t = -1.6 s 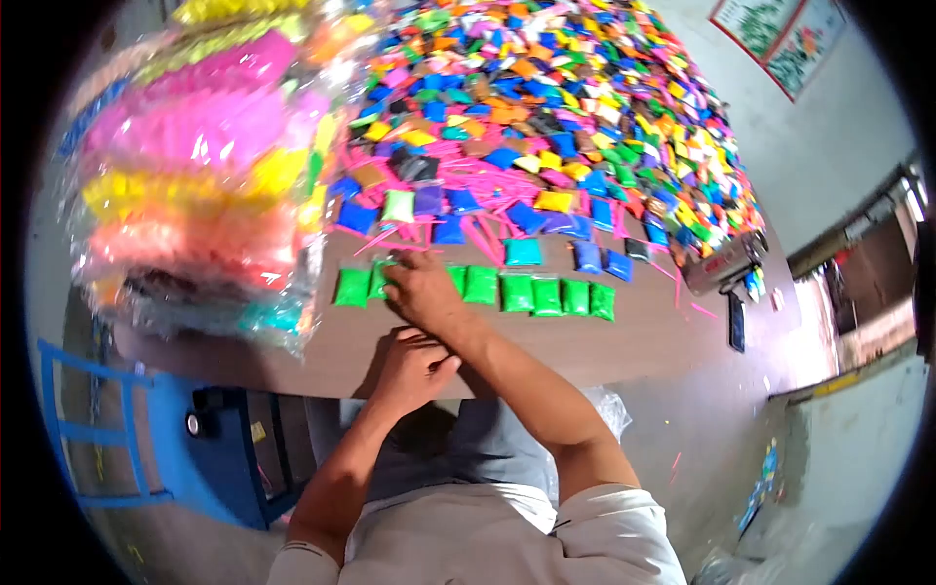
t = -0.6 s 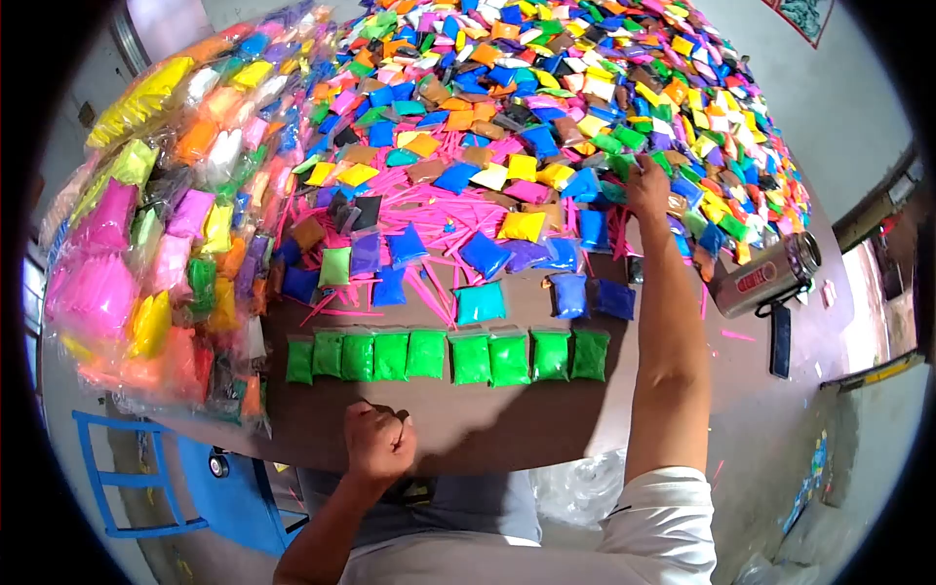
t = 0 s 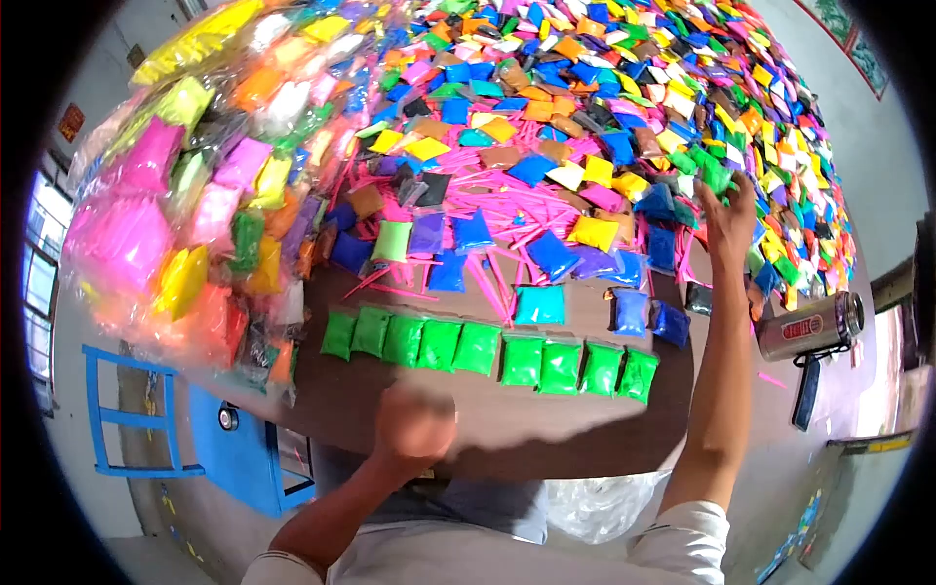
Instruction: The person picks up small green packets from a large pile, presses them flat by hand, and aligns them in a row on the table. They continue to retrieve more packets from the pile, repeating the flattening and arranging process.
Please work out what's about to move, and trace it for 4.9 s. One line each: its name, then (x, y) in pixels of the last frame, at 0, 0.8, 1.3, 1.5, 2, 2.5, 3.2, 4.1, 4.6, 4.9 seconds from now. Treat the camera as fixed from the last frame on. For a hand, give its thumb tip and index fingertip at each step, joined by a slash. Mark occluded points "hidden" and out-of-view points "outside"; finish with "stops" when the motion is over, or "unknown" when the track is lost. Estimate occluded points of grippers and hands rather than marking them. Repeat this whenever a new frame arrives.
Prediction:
small green packet: (714, 174) (425, 439) (420, 440) (420, 444) (425, 440) (419, 438) (425, 438) (430, 445) (446, 433) (644, 442)
left hand: (453, 418)/(429, 437) (432, 437)/(418, 434) (422, 434)/(426, 429) (418, 435)/(422, 436) (435, 444)/(433, 429) (435, 453)/(425, 438) (440, 459)/(426, 438) (424, 435)/(420, 444) (440, 446)/(420, 441) (441, 447)/(425, 445)
right hand: (699, 182)/(721, 176) (438, 436)/(439, 420) (438, 434)/(436, 414) (439, 446)/(439, 416) (441, 437)/(439, 420) (434, 437)/(432, 425) (432, 430)/(431, 426) (429, 439)/(426, 424) (442, 429)/(452, 407) (651, 415)/(648, 412)

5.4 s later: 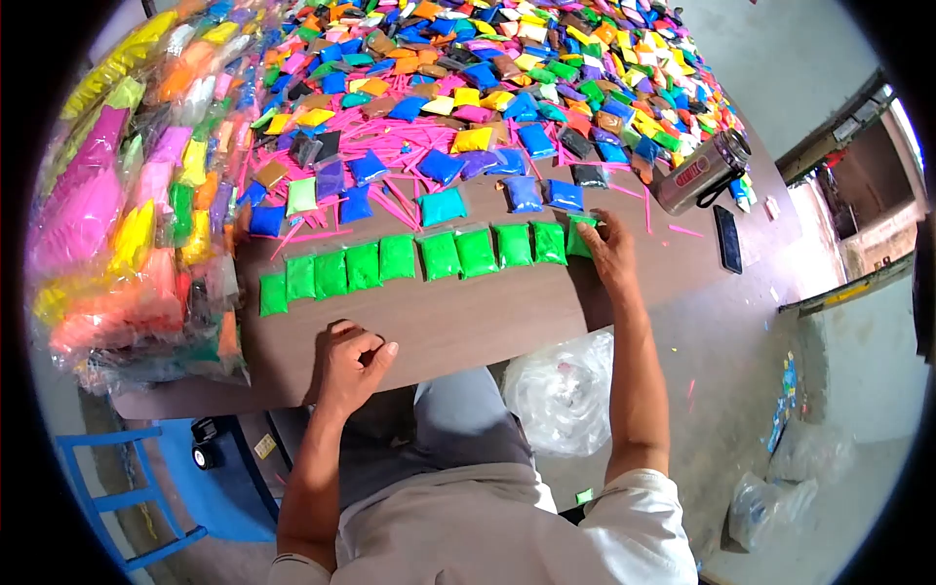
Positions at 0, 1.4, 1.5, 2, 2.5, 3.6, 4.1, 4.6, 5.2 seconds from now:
small green packet: hidden hidden hidden (318, 75) (322, 101) (380, 331) stops
left hand: (395, 348)/(380, 358) (392, 354)/(380, 365) (392, 355)/(379, 366) (388, 350)/(375, 364) (384, 352)/(374, 359) (369, 341)/(366, 348) (378, 347)/(373, 349) (382, 350)/(369, 357) (385, 354)/(371, 358)
right hand: (581, 226)/(589, 215) (354, 88)/(352, 72) (343, 77)/(338, 62) (321, 81)/(318, 66) (329, 78)/(326, 96) (376, 325)/(374, 334) (367, 322)/(375, 328) (371, 325)/(373, 324) (375, 326)/(372, 335)

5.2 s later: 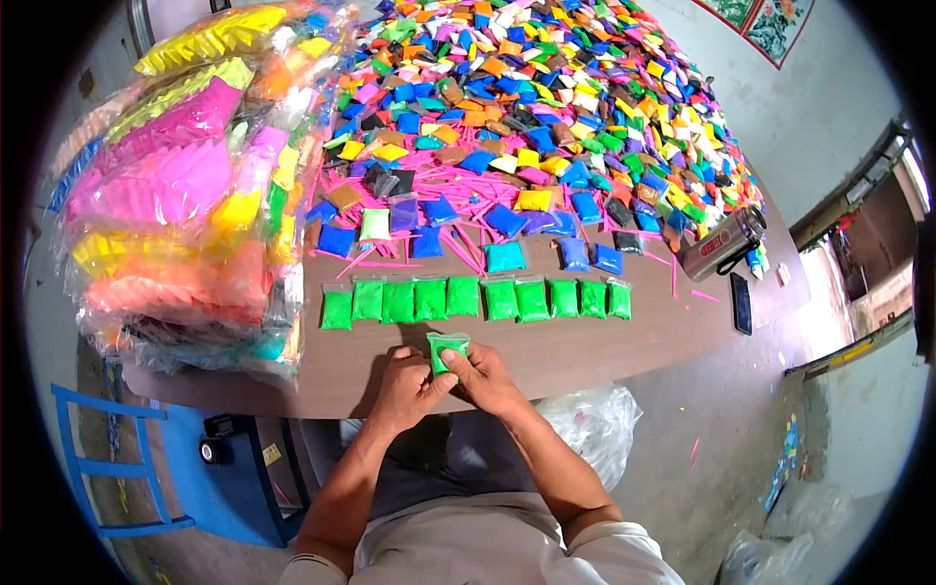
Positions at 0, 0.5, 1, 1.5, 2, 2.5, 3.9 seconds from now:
small green packet: (448, 354) (443, 346) (469, 354) (668, 314) (642, 304) (640, 305) hidden
right hand: (445, 352)/(437, 361) (442, 345)/(440, 354) (474, 346)/(466, 369) (667, 308)/(665, 315) (648, 294)/(655, 289) (642, 300)/(648, 295) (607, 153)/(605, 144)

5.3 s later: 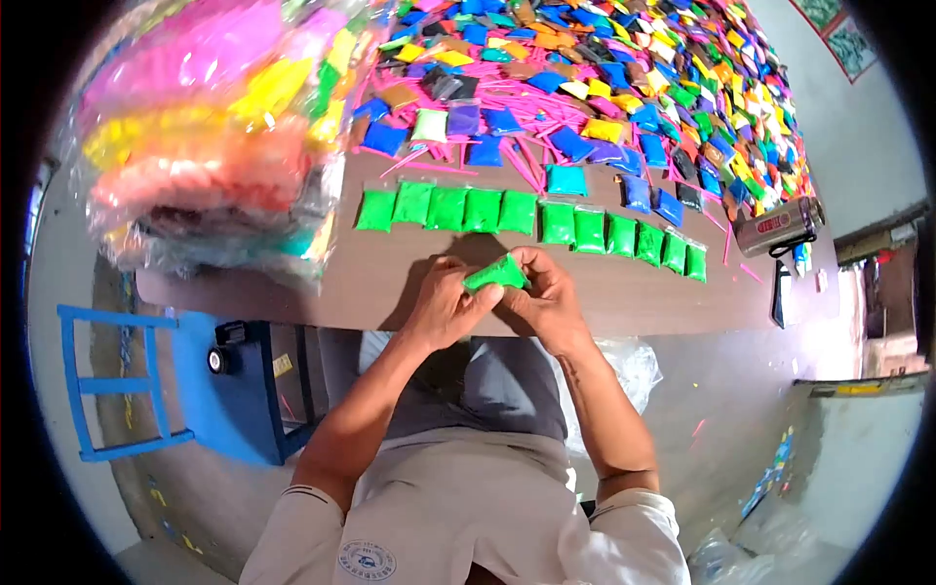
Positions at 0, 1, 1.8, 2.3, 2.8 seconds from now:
right hand: (498, 290)/(503, 266) (494, 283)/(490, 281) (529, 267)/(509, 267) (511, 276)/(502, 264) (503, 270)/(494, 281)

